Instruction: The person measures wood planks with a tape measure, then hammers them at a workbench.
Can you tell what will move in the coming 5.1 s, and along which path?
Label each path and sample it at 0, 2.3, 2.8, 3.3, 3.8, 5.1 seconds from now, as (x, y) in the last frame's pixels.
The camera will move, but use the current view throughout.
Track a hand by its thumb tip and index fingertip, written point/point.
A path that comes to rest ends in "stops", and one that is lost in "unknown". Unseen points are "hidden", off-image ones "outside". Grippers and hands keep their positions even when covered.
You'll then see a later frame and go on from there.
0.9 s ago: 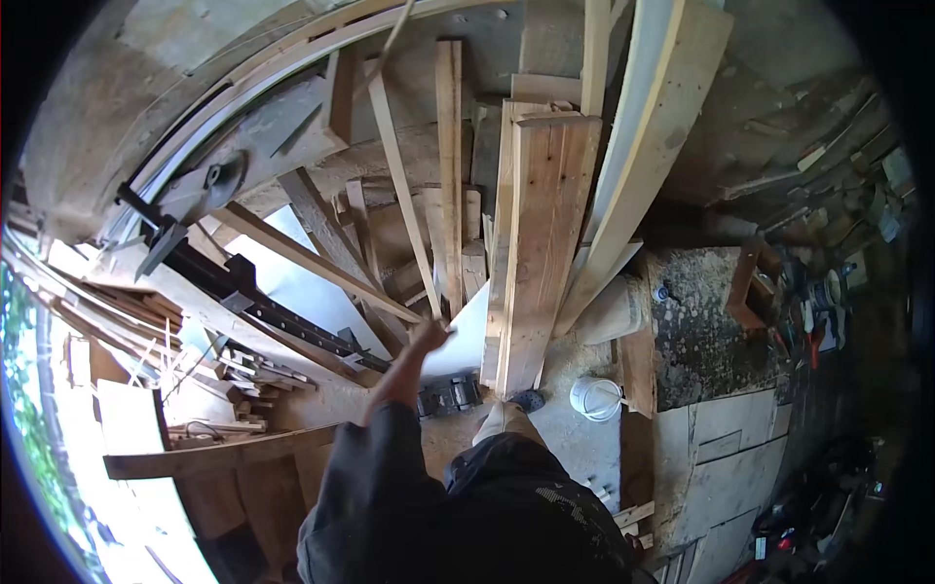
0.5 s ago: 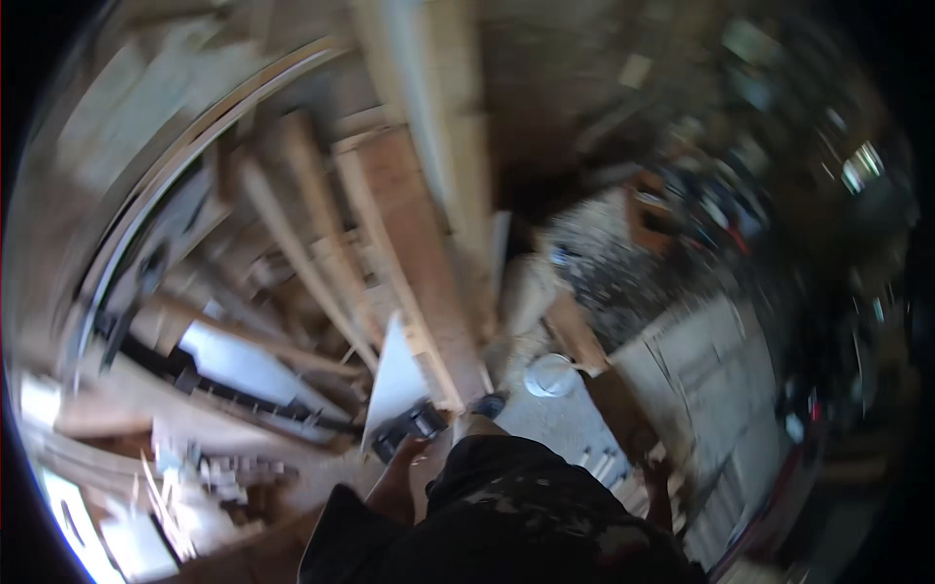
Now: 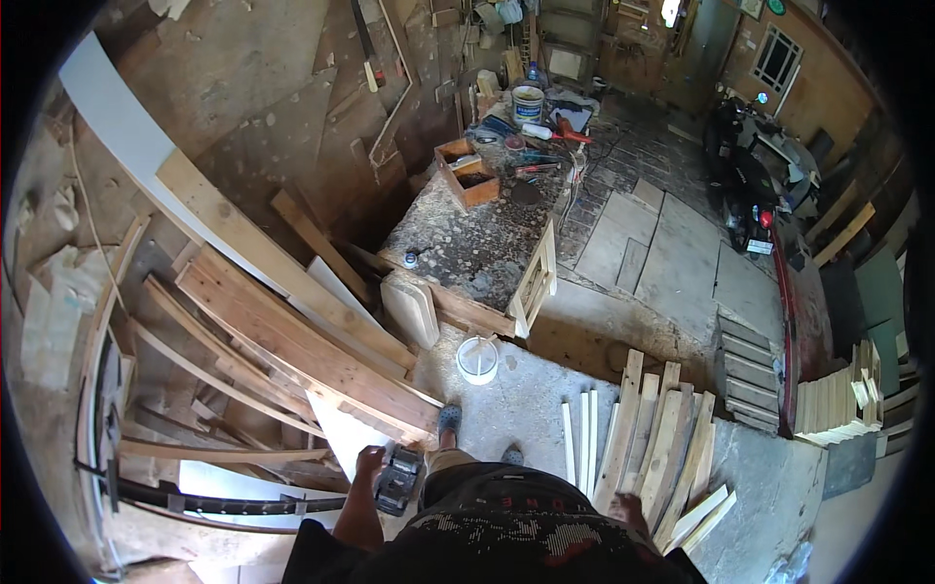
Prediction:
long plywood board with a hole and red mark: (190, 542) (190, 542) (190, 542) (190, 542) (190, 542) outside
left hand: (385, 447)/(382, 447) outside outside outside outside/(322, 583) outside
right hand: (614, 492)/(613, 495) (480, 499)/(483, 495) (529, 512)/(537, 509) (489, 493)/(496, 487) (470, 410)/(475, 406) (396, 465)/(401, 459)

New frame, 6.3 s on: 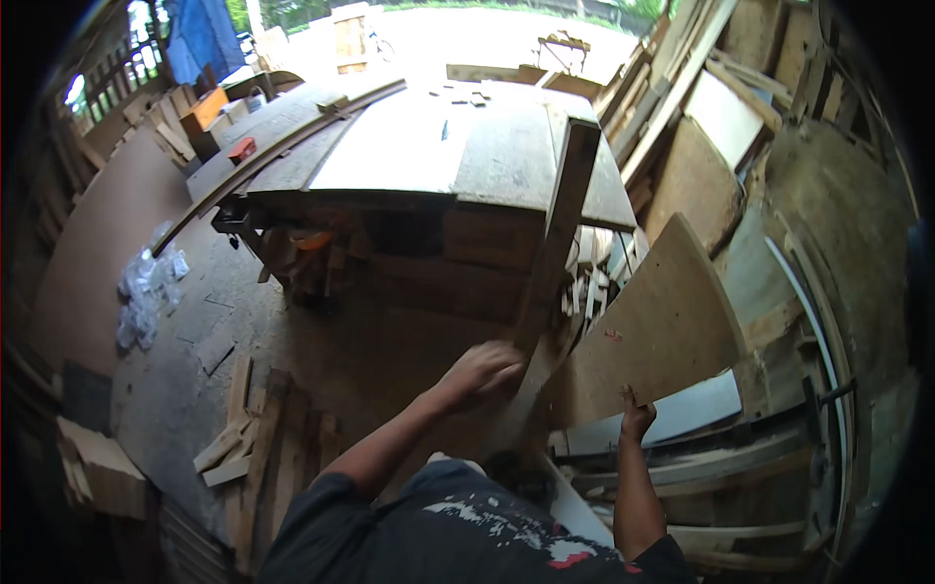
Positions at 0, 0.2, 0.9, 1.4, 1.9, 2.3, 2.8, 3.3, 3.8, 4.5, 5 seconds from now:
long plywood board with a hole and red mark: (643, 333) (638, 289) (479, 114) (384, 213) (322, 185) (318, 188) (343, 152) (393, 124) (399, 121) (403, 106) (390, 113)
left hand: (514, 372)/(520, 360) (409, 433)/(408, 431) (318, 410)/(325, 416) (240, 367)/(249, 357) (220, 307)/(229, 304) (206, 293)/(214, 298) (214, 267)/(219, 278) (329, 239)/(333, 243) (350, 261)/(353, 265) (321, 242)/(328, 248) (345, 208)/(350, 219)
right hand: (630, 386)/(631, 387) (635, 340)/(641, 341) (487, 224)/(499, 206) (625, 136)/(637, 115) (403, 137)/(404, 140) (379, 174)/(375, 185) (403, 180)/(396, 195) (386, 211)/(390, 220) (372, 241)/(398, 212) (393, 228)/(420, 217) (397, 233)/(416, 219)

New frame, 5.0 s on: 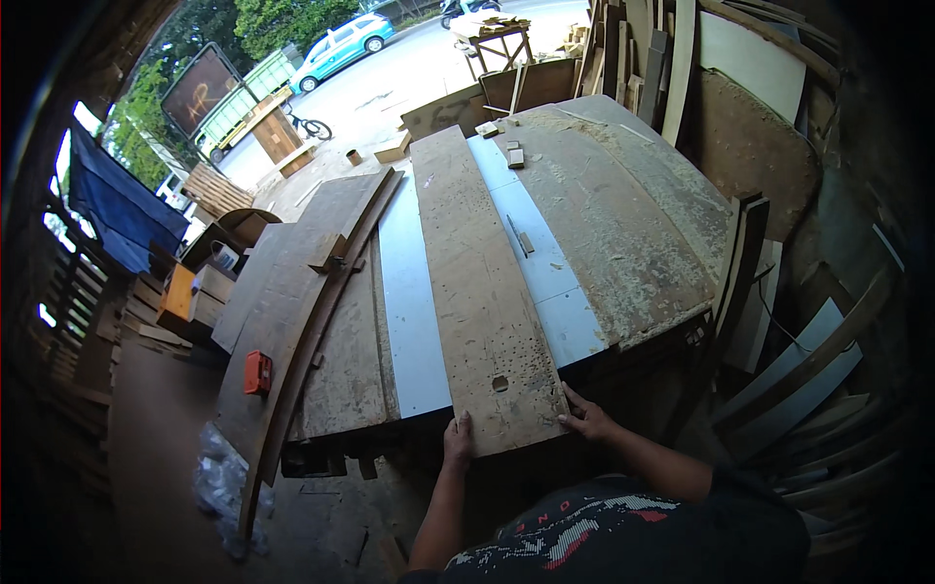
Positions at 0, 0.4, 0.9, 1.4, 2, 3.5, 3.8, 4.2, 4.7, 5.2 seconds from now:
long plywood board with a hole and red mark: (475, 277) (458, 296) (415, 341) (415, 341) (415, 341) hidden hidden hidden hidden hidden
left hand: (465, 413)/(474, 417) (471, 419)/(482, 421) (464, 458)/(474, 468) (460, 547)/(461, 555) (474, 472)/(467, 474) (695, 495)/(684, 497) (736, 518)/(729, 516) (757, 541)/(753, 536) outside/(754, 579) outside
right hand: (561, 420)/(566, 384) (569, 422)/(572, 386) (608, 410)/(605, 409) (664, 459)/(667, 461) (686, 490)/(687, 490) outside outside outside outside outside

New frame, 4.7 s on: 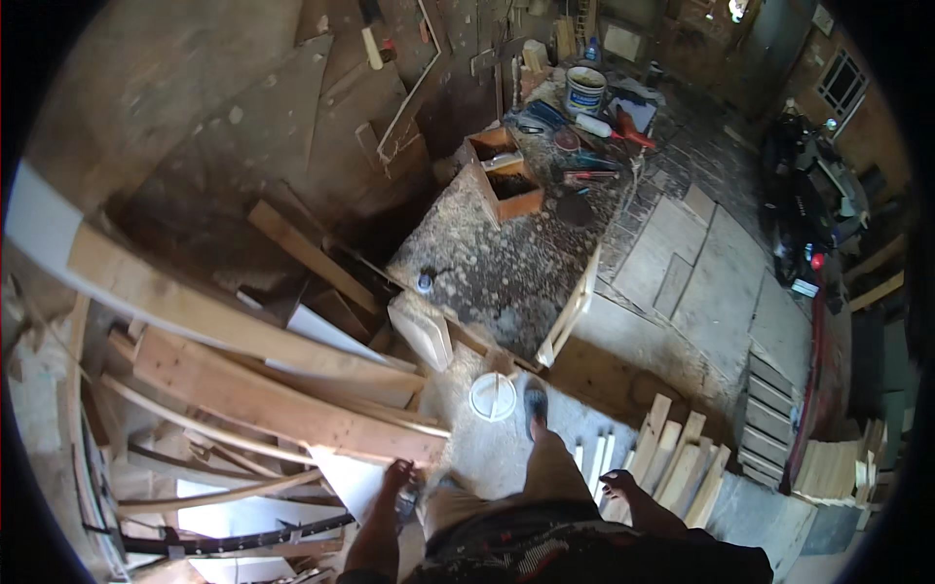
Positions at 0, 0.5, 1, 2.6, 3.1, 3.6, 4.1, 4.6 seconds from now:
red-handled claw hammer: (589, 175) (589, 175) (589, 175) hidden hidden (696, 443) (718, 431) (748, 253)
left hand: (419, 459)/(416, 467) (449, 330)/(424, 309) (449, 311)/(420, 281) (444, 340)/(423, 326) (439, 401)/(438, 401) (581, 362)/(576, 365) (641, 265)/(629, 260) (743, 204)/(734, 204)
right hand: (600, 478)/(603, 480) (600, 371)/(605, 369) (574, 222)/(580, 206) (612, 367)/(621, 365) (655, 426)/(661, 425) (699, 456)/(700, 460) (717, 426)/(715, 432) (749, 250)/(749, 252)

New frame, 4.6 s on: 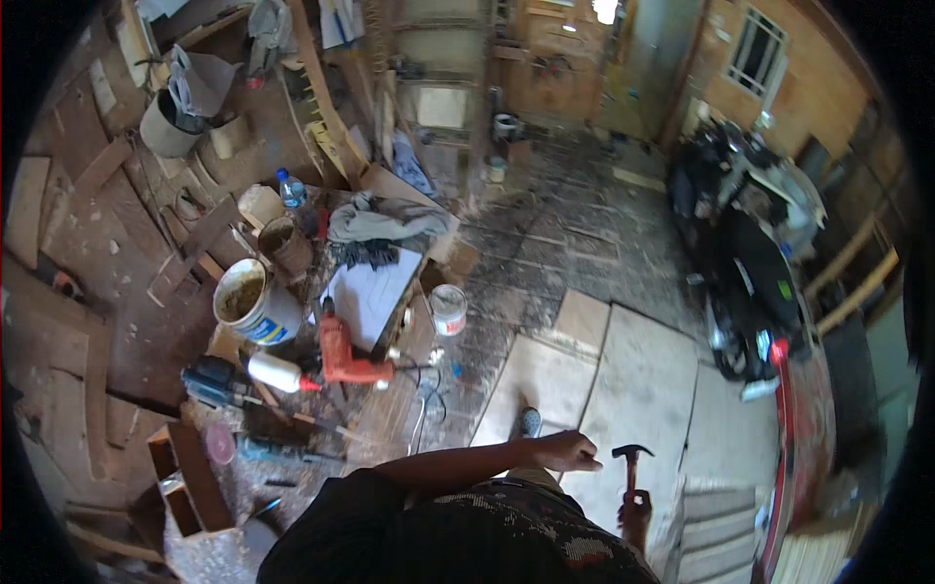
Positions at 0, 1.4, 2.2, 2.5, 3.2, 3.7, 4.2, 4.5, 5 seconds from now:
red-handled claw hammer: (631, 474) (389, 285) hidden hidden hidden hidden (392, 254) (385, 256) (430, 258)
left hand: (594, 465)/(574, 460) (376, 253)/(367, 260) (356, 215)/(342, 225) (349, 211)/(333, 222) (352, 209)/(333, 221) (364, 201)/(346, 216) (352, 225)/(340, 235) (383, 231)/(369, 242) (432, 250)/(424, 261)
right hand: (624, 492)/(626, 493) (383, 108)/(379, 108) (279, 18)/(274, 12) (266, 23)/(262, 21) (257, 14)/(253, 11) (261, 6)/(253, 2) (260, 19)/(256, 12) (307, 11)/(301, 5) (380, 122)/(372, 123)

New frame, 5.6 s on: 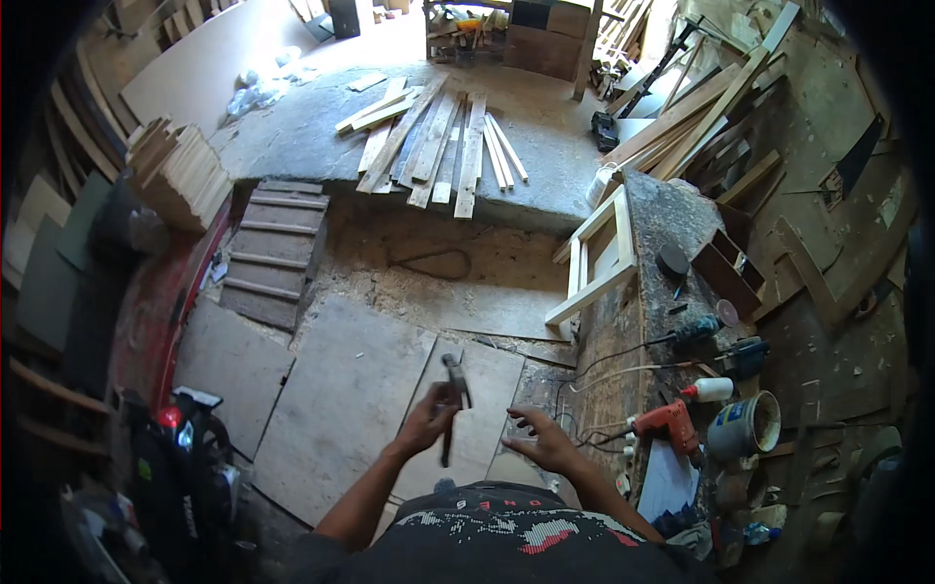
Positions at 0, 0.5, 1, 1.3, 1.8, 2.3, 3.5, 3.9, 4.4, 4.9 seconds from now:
red-handled claw hammer: (451, 404) (564, 261) (589, 162) (576, 122) (579, 109) (576, 56) outside stops
left hand: (456, 407)/(454, 391) (417, 320)/(418, 322) (480, 174)/(473, 181) (557, 84)/(558, 89) (496, 89)/(491, 92) (512, 36)/(510, 41) outside outside outside/(520, 5) outside/(514, 4)
right hand: (507, 441)/(512, 415) (557, 275)/(564, 281) (583, 170)/(587, 176) (572, 127)/(578, 135) (585, 109)/(590, 116) (578, 56)/(583, 63) outside outside outside outside

